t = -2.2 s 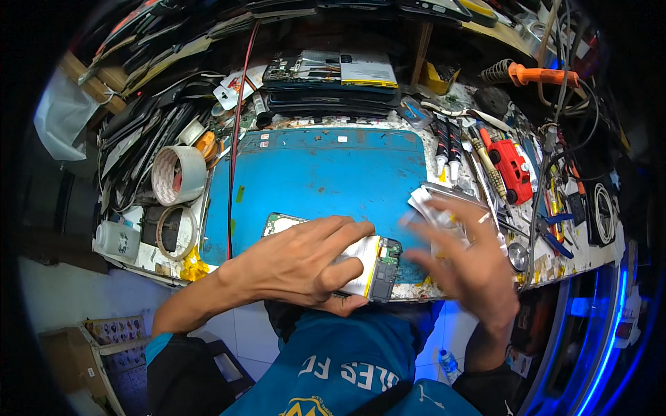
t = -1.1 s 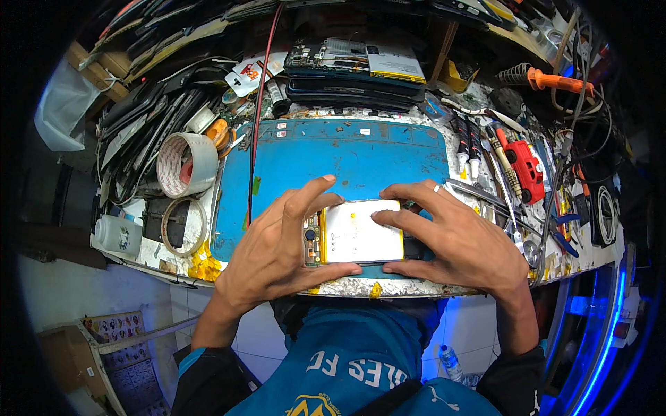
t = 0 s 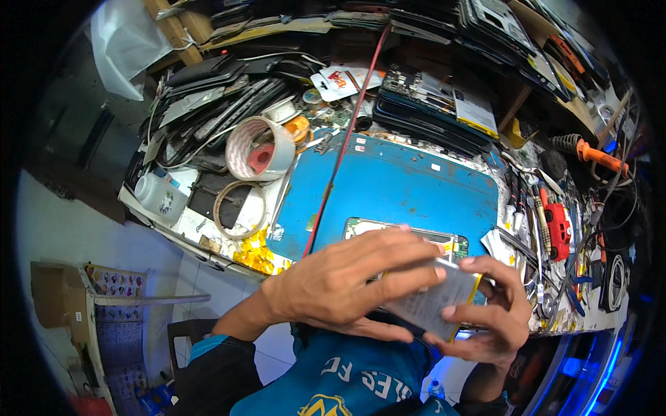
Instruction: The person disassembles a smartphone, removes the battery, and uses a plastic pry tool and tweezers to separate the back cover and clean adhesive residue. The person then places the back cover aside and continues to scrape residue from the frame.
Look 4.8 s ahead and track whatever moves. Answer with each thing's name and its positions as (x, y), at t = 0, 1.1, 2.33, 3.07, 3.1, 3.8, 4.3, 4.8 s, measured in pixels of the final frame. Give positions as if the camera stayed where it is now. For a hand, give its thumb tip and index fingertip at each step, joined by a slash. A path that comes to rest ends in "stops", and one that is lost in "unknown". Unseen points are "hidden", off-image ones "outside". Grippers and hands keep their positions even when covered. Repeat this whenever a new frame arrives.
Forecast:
opened smartphone with black screen: (404, 241) (404, 241) (398, 255) (404, 260) (405, 260) (410, 211) stops
white phone battery with yellow edges: (432, 297) (241, 210) stops
left hand: (407, 335)/(445, 270) (239, 240)/(243, 204) (371, 290)/(393, 203) (369, 294)/(389, 205) (369, 295)/(389, 204) (448, 278)/(410, 185) (444, 267)/(415, 191) (444, 269)/(416, 195)
right hand: (425, 333)/(443, 309) (467, 316)/(471, 291) (401, 274)/(380, 254) (426, 308)/(436, 266) (424, 310)/(432, 270) (425, 294)/(440, 254) (425, 294)/(433, 254) (425, 293)/(432, 256)

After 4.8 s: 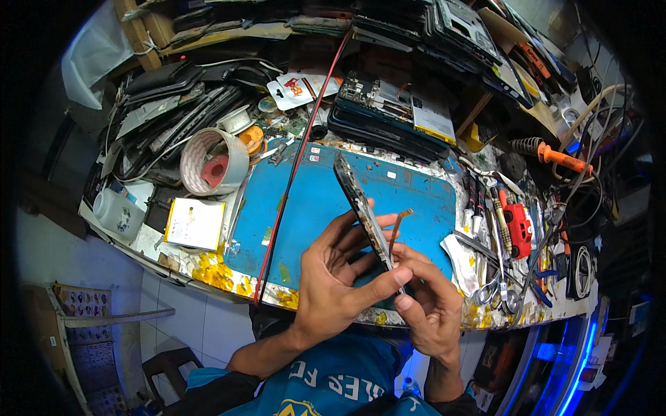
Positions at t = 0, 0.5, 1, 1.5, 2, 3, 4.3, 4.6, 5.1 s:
opened smartphone with black screen: (366, 220) (407, 237) (412, 243) (438, 244) (433, 247) (363, 276) (376, 294) (327, 232) (355, 256)
flat gray pry blade: hidden hidden hidden hidden hidden hidden hidden (506, 251) (468, 257)
left hand: (404, 278)/(373, 204) (433, 299)/(368, 183) (439, 307)/(371, 188) (463, 323)/(380, 200) (458, 332)/(379, 211) (359, 310)/(388, 224) (381, 330)/(389, 241) (359, 285)/(263, 161) (366, 305)/(318, 189)
right hand: (387, 301)/(391, 265) (422, 331)/(415, 287) (424, 329)/(414, 292) (471, 290)/(436, 248) (466, 286)/(433, 249) (392, 307)/(391, 288) (493, 260)/(496, 250) (504, 251)/(511, 243) (456, 258)/(475, 248)

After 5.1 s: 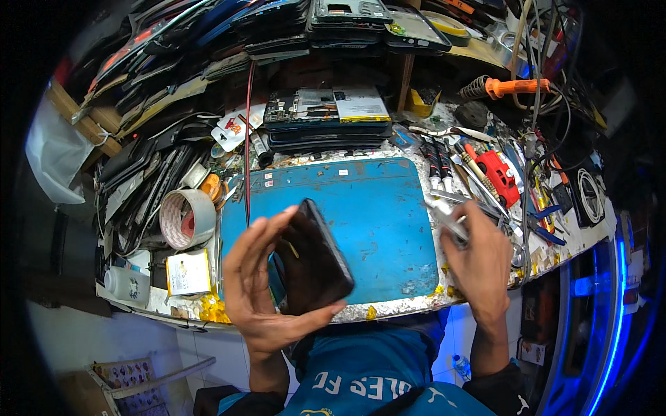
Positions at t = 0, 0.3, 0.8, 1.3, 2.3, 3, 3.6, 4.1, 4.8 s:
opened smartphone with black screen: (310, 263) (336, 263) (357, 274) (354, 269) (363, 274) stops
flat gray pry blade: (450, 225) (440, 253) (420, 257) (474, 271) (418, 265) (406, 260) (403, 260) (415, 259) (418, 266)
left hand: (345, 304)/(255, 216) (364, 310)/(267, 213) (377, 308)/(360, 231) (374, 307)/(375, 235) (373, 321)/(367, 232) (377, 318)/(367, 231) stops
right hand: (437, 229)/(455, 213) (418, 256)/(423, 231) (405, 279)/(382, 238) (489, 263)/(460, 271) (421, 276)/(419, 250) (417, 281)/(412, 252) (419, 281)/(410, 254) (422, 265)/(416, 242) (417, 278)/(421, 250)

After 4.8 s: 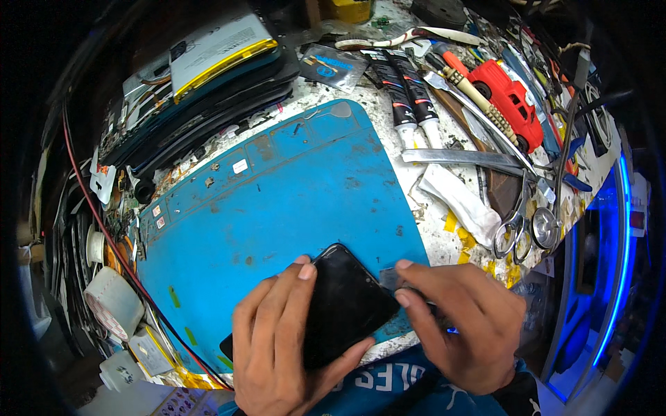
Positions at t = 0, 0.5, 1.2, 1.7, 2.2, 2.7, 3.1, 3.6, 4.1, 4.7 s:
opened smartphone with black screen: (323, 312) (322, 311) (312, 365) (309, 364) (311, 360) (305, 361) (304, 351) (328, 334) (302, 314) (290, 305)
flat gray pry blade: (404, 285) (389, 289) (422, 361) (410, 366) (412, 383) (399, 375) (395, 354) (440, 341) (415, 323) (407, 336)
left hand: (356, 344)/(306, 263) (358, 344)/(302, 263) (382, 357)/(184, 390) (388, 364)/(225, 322) (368, 351)/(240, 333) (351, 341)/(221, 344) (364, 346)/(252, 329) (374, 349)/(357, 291) (344, 342)/(331, 279) (340, 332)/(326, 271)
right hand: (405, 298)/(404, 264) (411, 311)/(403, 286) (427, 357)/(426, 347) (421, 362)/(426, 368) (437, 369)/(442, 389) (428, 369)/(419, 364) (423, 350)/(421, 349) (423, 346)/(415, 322) (405, 330)/(395, 304) (395, 344)/(386, 314)

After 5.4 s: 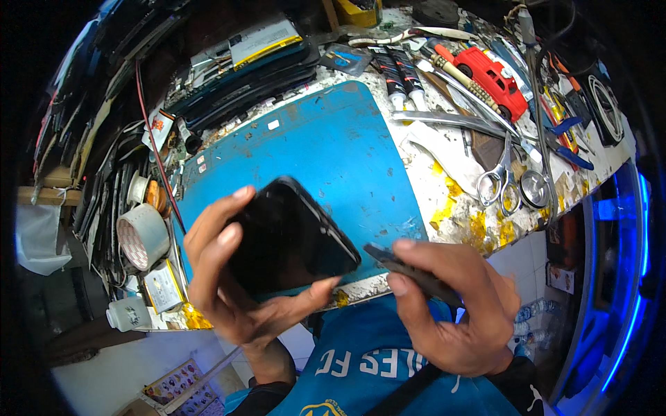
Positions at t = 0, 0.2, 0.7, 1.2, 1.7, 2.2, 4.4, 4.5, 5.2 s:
opened smartphone with black screen: (283, 241) (268, 261) (272, 258) (277, 253) (276, 251) (247, 206) (257, 167) (258, 160) (255, 166)
flat gray pry blade: (414, 275) (385, 284) (369, 272) (366, 268) (378, 285) (379, 229) (397, 229) (397, 224) (393, 225)
left hand: (346, 269)/(227, 227) (345, 284)/(189, 281) (346, 287)/(191, 266) (346, 274)/(210, 268) (342, 274)/(211, 267) (296, 217)/(155, 144) (295, 134)/(222, 93) (296, 130)/(223, 90) (293, 130)/(216, 105)
right hand: (393, 272)/(399, 231) (380, 293)/(392, 271) (375, 287)/(377, 263) (378, 281)/(383, 258) (365, 285)/(362, 246) (341, 227)/(328, 171) (365, 218)/(361, 198) (365, 218)/(361, 198) (369, 229)/(360, 207)

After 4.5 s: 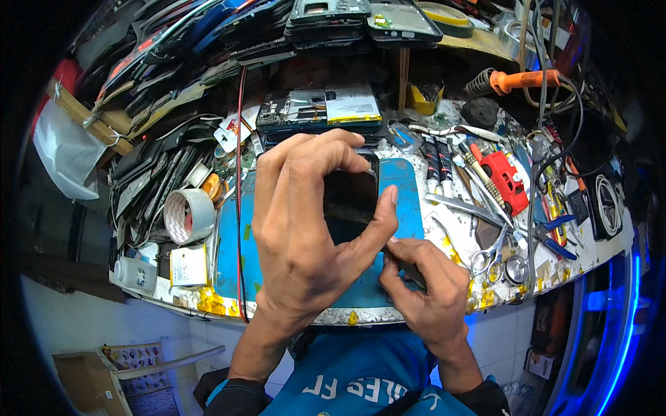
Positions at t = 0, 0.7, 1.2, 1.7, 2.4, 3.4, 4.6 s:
opened smartphone with black screen: (349, 203) (345, 206) (331, 216) (335, 206) (341, 277) (356, 331) (273, 277)
flat gray pry blade: (410, 271) (405, 273) (402, 280) (393, 286) (472, 311) (426, 284) (321, 298)
left hand: (371, 191)/(351, 157) (369, 191)/(342, 162) (358, 206)/(316, 179) (375, 216)/(331, 183) (334, 335)/(360, 289) (324, 378)/(371, 349) (309, 265)/(268, 262)
right hand: (388, 263)/(391, 247) (387, 273)/(386, 254) (384, 277)/(379, 259) (385, 288)/(379, 267) (462, 304)/(483, 300) (419, 290)/(399, 294) (330, 298)/(325, 283)

